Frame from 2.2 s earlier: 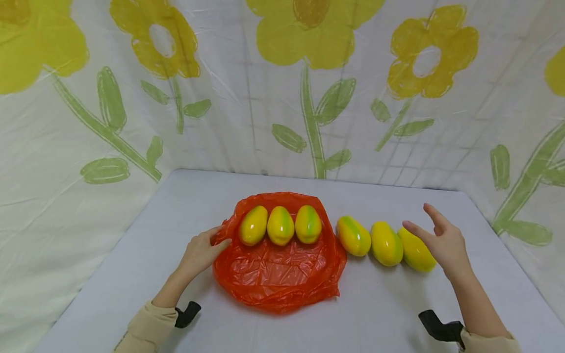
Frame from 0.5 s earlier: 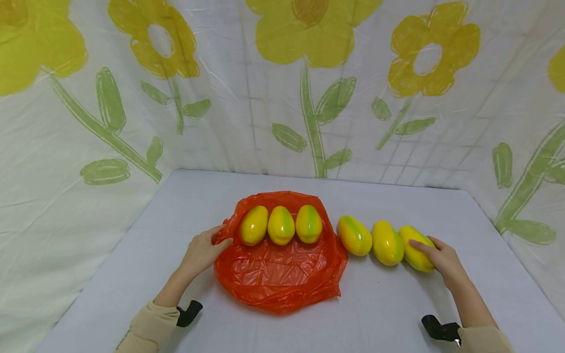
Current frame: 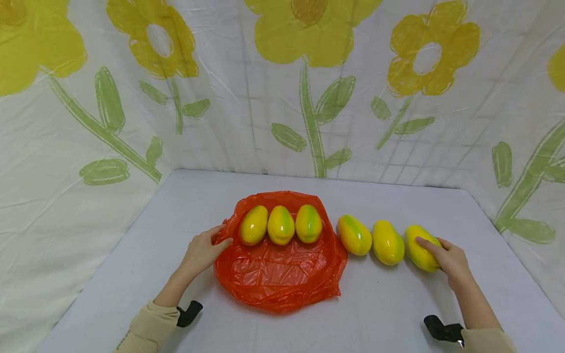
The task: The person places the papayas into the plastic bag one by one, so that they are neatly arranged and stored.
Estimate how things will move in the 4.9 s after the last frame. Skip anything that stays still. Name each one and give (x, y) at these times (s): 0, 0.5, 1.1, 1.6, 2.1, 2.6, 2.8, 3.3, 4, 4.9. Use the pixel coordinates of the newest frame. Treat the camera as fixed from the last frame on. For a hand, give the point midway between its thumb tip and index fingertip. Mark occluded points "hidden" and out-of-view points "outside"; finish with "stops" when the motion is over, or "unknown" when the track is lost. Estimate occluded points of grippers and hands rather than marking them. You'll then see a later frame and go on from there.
yellow papaya: hidden (429, 242) (423, 236) (409, 233) (387, 232) (366, 239) (359, 241) (337, 247) (306, 257) (260, 268)

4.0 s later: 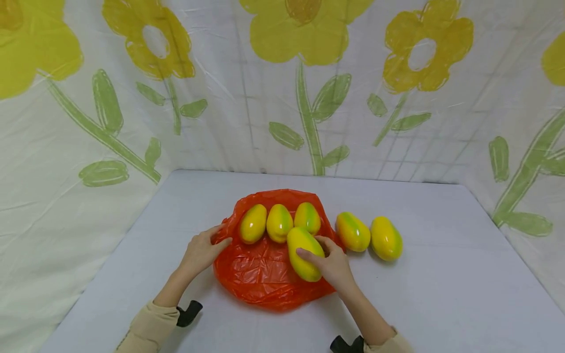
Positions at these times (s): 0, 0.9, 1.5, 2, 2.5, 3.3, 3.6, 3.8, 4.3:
yellow papaya: (305, 254) (259, 266) (247, 264) stops
right hand: (302, 243) (256, 255) (246, 253) (246, 253) (247, 249) (248, 253) (263, 250) (281, 240) (327, 222)

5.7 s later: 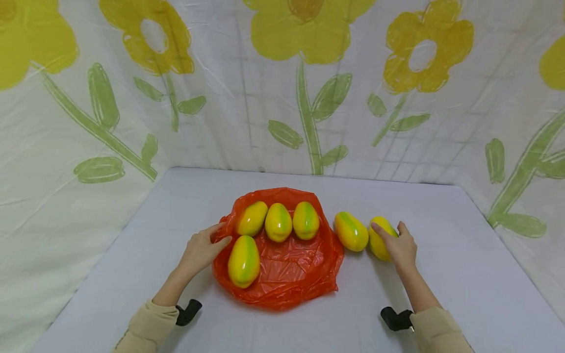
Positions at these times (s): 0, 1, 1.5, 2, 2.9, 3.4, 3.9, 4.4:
yellow papaya: (383, 238) (383, 239) (388, 236) (385, 227) (358, 222) (333, 231) (311, 246) (291, 257)
right hand: (386, 224) (383, 229) (389, 225) (384, 216) (357, 211) (331, 221) (306, 233) (286, 243)

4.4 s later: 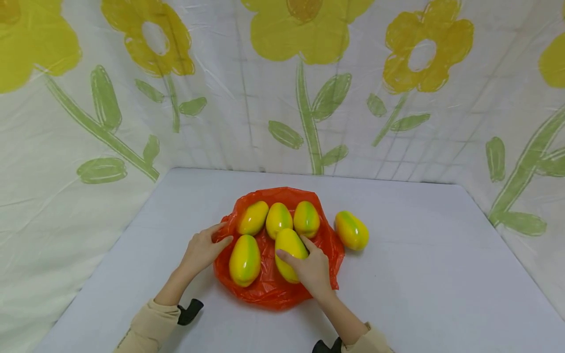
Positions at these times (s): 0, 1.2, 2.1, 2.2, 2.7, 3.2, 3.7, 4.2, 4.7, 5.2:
yellow papaya: (291, 256) (279, 261) stops
right hand: (287, 243) (276, 248) (271, 246) (271, 246) (281, 240) (304, 229) (340, 214) (351, 211) (348, 217) (348, 224)

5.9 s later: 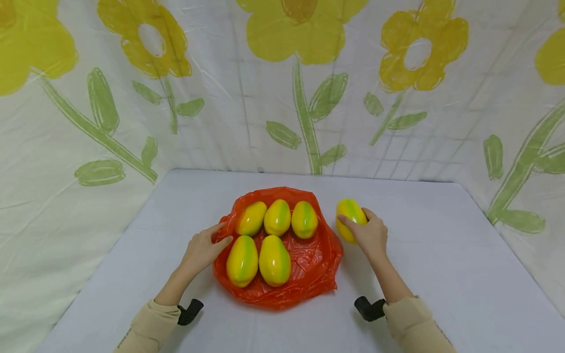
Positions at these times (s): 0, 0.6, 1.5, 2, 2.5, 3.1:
yellow papaya: (351, 221) (342, 218) (321, 231) (307, 245) (305, 256) (305, 260)
right hand: (349, 213) (340, 210) (315, 222) (301, 235) (299, 248) (299, 253)

